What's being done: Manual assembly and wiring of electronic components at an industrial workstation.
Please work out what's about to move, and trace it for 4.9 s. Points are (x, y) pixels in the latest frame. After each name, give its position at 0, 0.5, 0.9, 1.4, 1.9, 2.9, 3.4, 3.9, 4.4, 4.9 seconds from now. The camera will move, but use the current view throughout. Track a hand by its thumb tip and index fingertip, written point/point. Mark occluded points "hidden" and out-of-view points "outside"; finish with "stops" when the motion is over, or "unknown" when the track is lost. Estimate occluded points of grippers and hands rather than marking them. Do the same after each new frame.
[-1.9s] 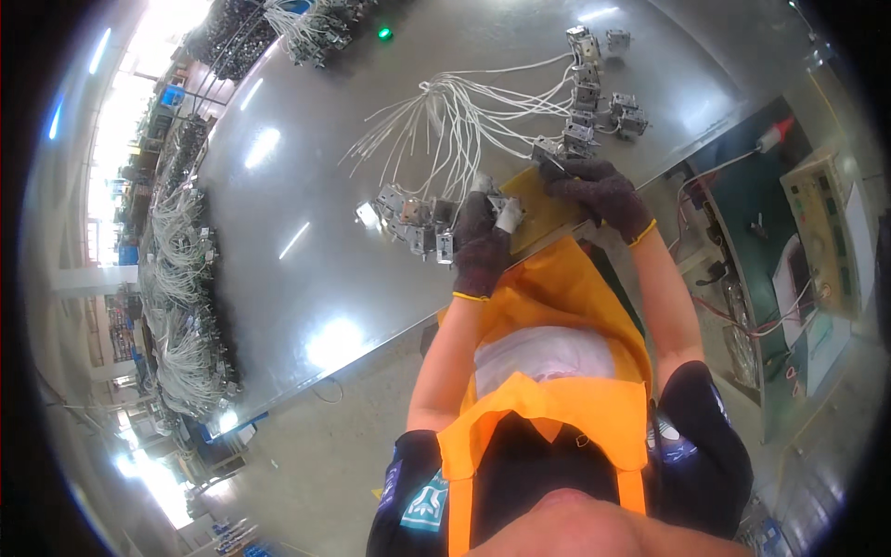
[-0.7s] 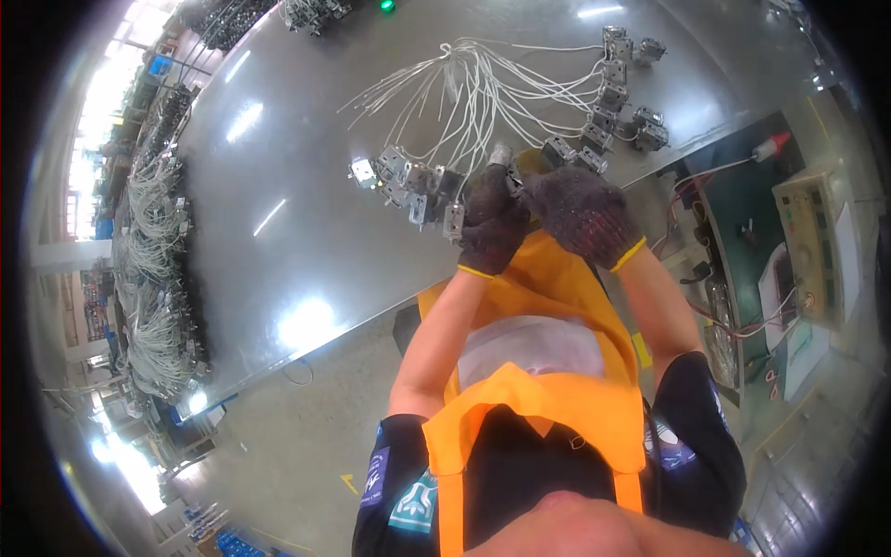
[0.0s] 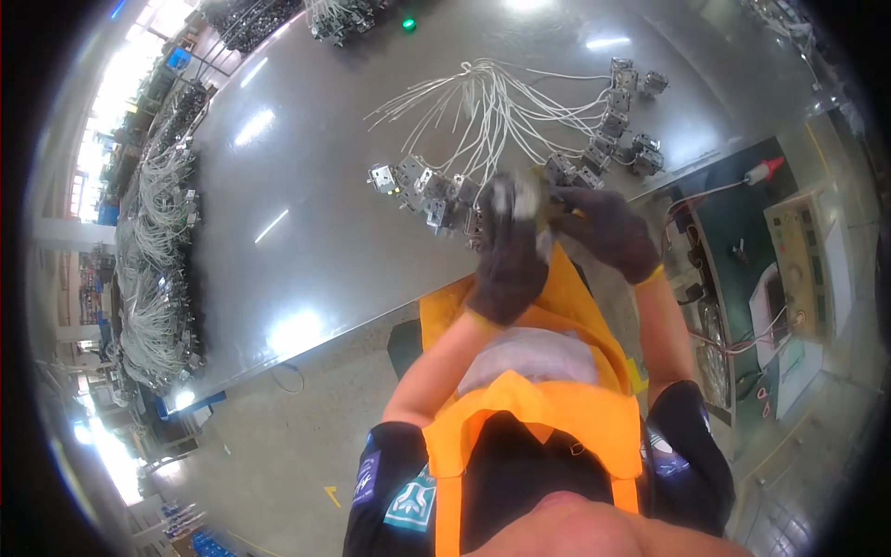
bundle of white wires with metal thermostats: (508, 128) (512, 118) (507, 113) (507, 112) (503, 109) (505, 107) (482, 126) (488, 135) (482, 129) (480, 126)
small yellow-handled screwdriver: (568, 210) (572, 174) hidden hidden hidden (533, 186) (598, 150) (588, 168) (576, 190) (561, 215)
left hand: (539, 227)/(525, 187) (492, 208)/(485, 166) (517, 212)/(495, 177) (546, 212)/(528, 178) (548, 208)/(532, 175) (510, 171)/(491, 141) (516, 197)/(501, 173) (550, 211)/(529, 175) (547, 204)/(535, 189) (509, 240)/(507, 201)
right hand: (548, 221)/(544, 214) (557, 188)/(550, 169) (581, 170)/(568, 162) (547, 216)/(547, 209) (546, 209)/(547, 206) (519, 187)/(518, 162) (575, 152)/(578, 138) (541, 214)/(538, 199) (548, 207)/(552, 207) (540, 225)/(531, 217)

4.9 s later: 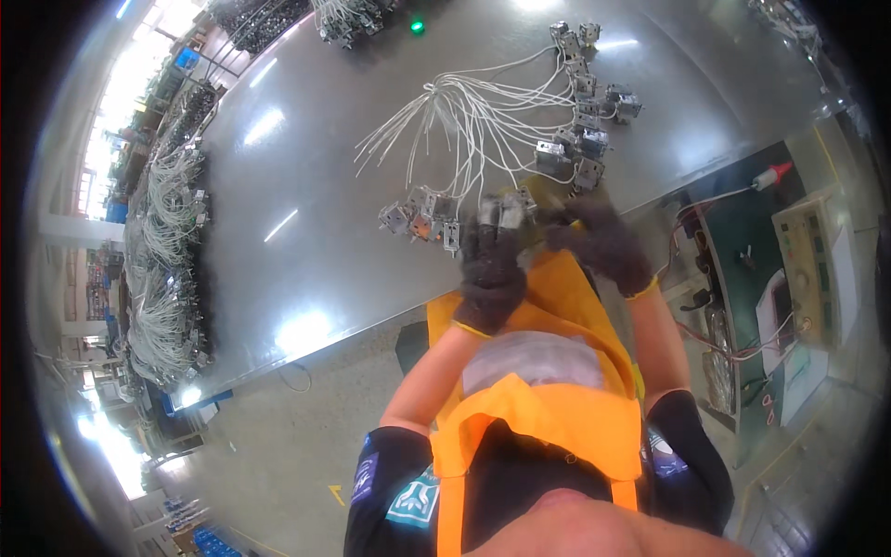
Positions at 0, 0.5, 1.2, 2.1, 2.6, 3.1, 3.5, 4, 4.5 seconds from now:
bundle of white wires with metal thermostats: (490, 134) (494, 124) (502, 129) (501, 122) (515, 111) (510, 127) (500, 126) stops
small yellow-handled screwdriver: (568, 223) (566, 177) hidden (555, 199) (572, 187) (587, 175) (569, 202) hidden hidden
left hand: (517, 246)/(516, 208) (506, 237)/(516, 200) (557, 218)/(536, 186) (464, 192)/(460, 158) (541, 166)/(514, 131) (515, 211)/(503, 185) (538, 205)/(514, 181) (548, 208)/(531, 185) (556, 208)/(540, 185)
right hand: (547, 232)/(539, 224) (553, 196)/(548, 167) (552, 219)/(548, 205) (527, 216)/(526, 195) (513, 188)/(513, 170) (574, 182)/(563, 169) (577, 224)/(566, 203) (551, 216)/(557, 214) (559, 218)/(562, 216)

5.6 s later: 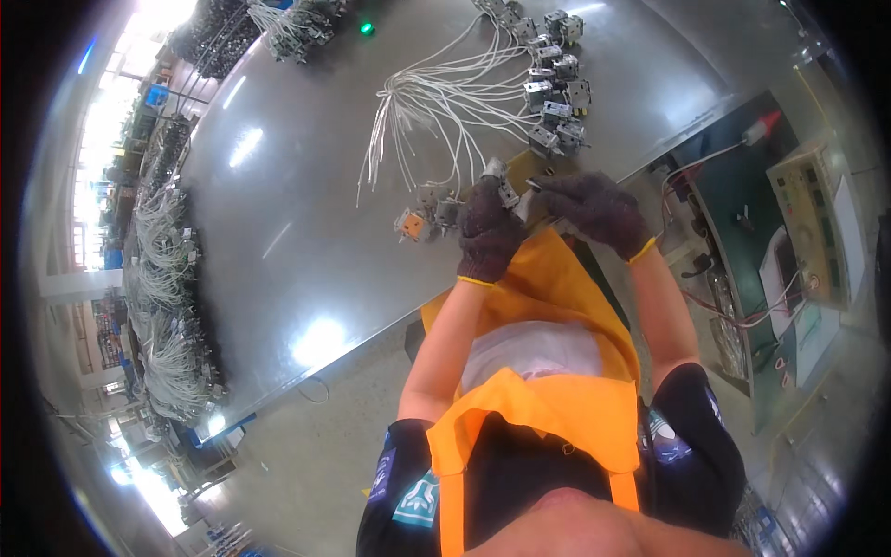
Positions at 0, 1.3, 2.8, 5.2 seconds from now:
small yellow-handled screwdriver: (540, 188) (495, 255) hidden hidden
left hand: (523, 197)/(498, 165) (472, 221)/(448, 185) (514, 197)/(494, 162) (537, 199)/(516, 171)
right hand: (542, 200)/(535, 185) (502, 254)/(491, 237) (557, 338)/(556, 308) (531, 205)/(537, 198)

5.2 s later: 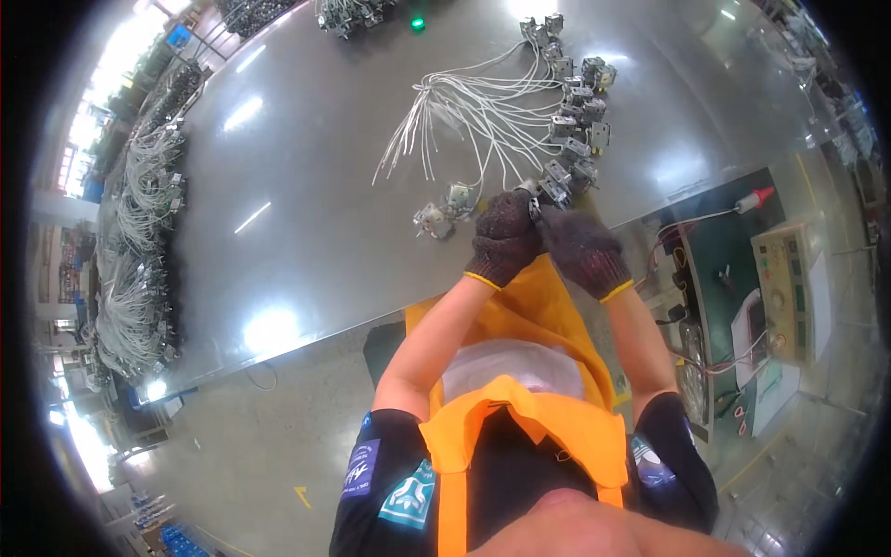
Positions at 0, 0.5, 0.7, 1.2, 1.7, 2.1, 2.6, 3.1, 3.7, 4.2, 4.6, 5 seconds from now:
small yellow-handled screwdriver: hidden (532, 212) (526, 207) (550, 216) (569, 194) hidden hidden hidden hidden hidden hidden hidden
left hand: (547, 221)/(533, 191) (465, 204)/(453, 178) (490, 205)/(479, 176) (506, 219)/(494, 186) (523, 217)/(497, 187) (538, 223)/(524, 184) (537, 219)/(527, 186) (474, 228)/(467, 201) (507, 233)/(491, 196) (538, 219)/(519, 186) (540, 222)/(526, 195) (541, 225)/(528, 195)
right hand: (542, 225)/(547, 221) (507, 234)/(503, 205) (513, 212)/(518, 177) (529, 225)/(523, 203) (565, 214)/(554, 197) (542, 229)/(541, 218) (538, 227)/(543, 224) (512, 230)/(510, 204) (534, 206)/(529, 180) (558, 237)/(554, 210) (539, 226)/(540, 220) (553, 231)/(554, 226)

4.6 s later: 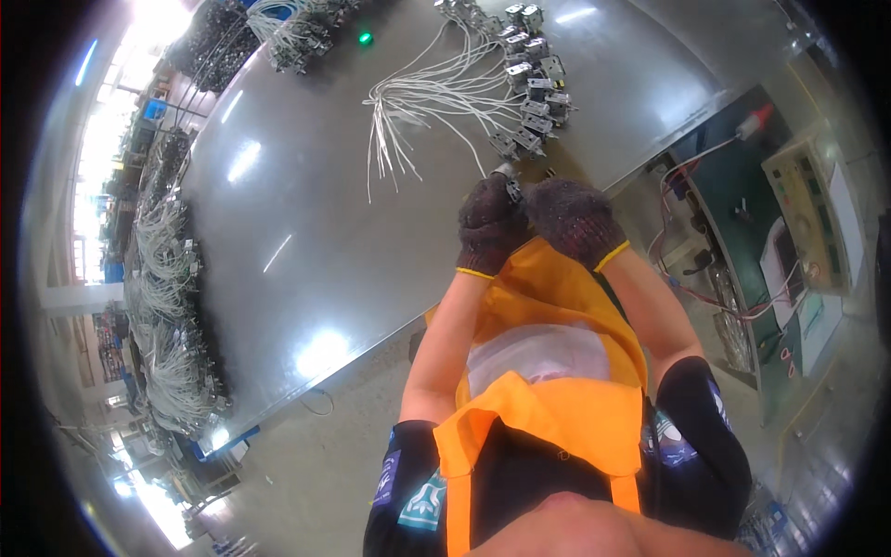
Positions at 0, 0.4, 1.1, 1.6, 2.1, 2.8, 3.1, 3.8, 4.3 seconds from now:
bundle of white wires with metal thermostats: (459, 97) (466, 95) (451, 98) (438, 105) (450, 83) (444, 88) (449, 87) (397, 127) (367, 119)
left hand: (534, 200)/(513, 177) (536, 202)/(515, 176) (281, 69)/(272, 51) (383, 140)/(360, 121) (398, 99)/(380, 81) (392, 102)/(394, 89) (387, 98)/(386, 93) (357, 68)/(365, 54) (490, 145)/(452, 107)
right hand: (532, 205)/(533, 198) (549, 206)/(549, 201) (729, 188)/(731, 169) (752, 201)/(752, 192) (441, 103)/(432, 98) (408, 144)/(408, 150) (418, 146)/(411, 146) (503, 58)/(494, 55) (492, 124)/(479, 116)

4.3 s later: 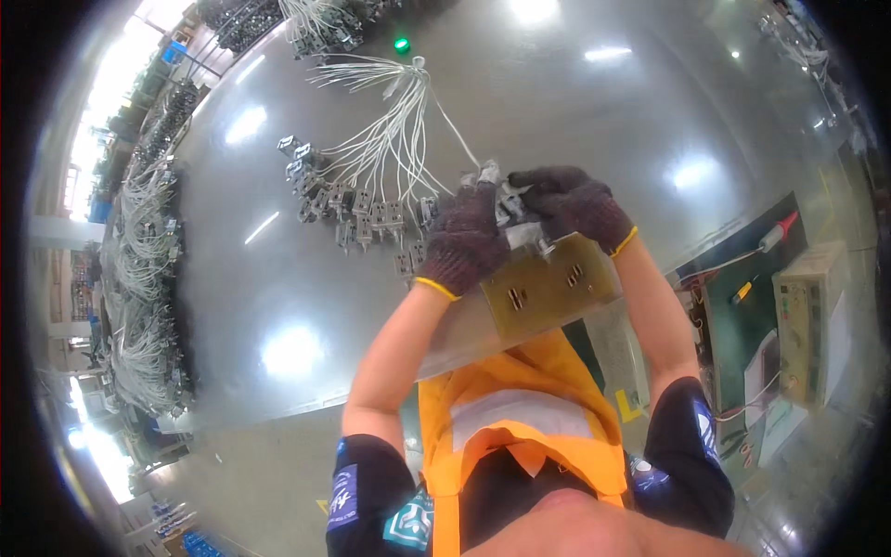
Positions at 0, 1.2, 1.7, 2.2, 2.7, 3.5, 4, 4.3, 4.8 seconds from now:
bundle of white wires with metal thermostats: (393, 156) (391, 174) (403, 219) (398, 239) (409, 240) (409, 231) (400, 236) (399, 231) (425, 231)
small metal adjusting tool: hidden hidden hidden (581, 323) (571, 319) (539, 334) (531, 317) (526, 308) (589, 264)
left hand: (526, 224)/(494, 168) (500, 232)/(484, 205) (490, 327)/(478, 277) (489, 349)/(478, 317) (525, 305)/(504, 263) (525, 297)/(502, 260) (528, 303)/(506, 261) (505, 314)/(490, 267) (514, 313)/(493, 272)
right hand: (532, 199)/(519, 181) (517, 245)/(516, 232) (492, 324)/(485, 299) (588, 321)/(573, 317) (575, 334)/(570, 310) (538, 338)/(535, 319) (535, 328)/(526, 317) (546, 315)/(533, 300) (607, 269)/(591, 257)

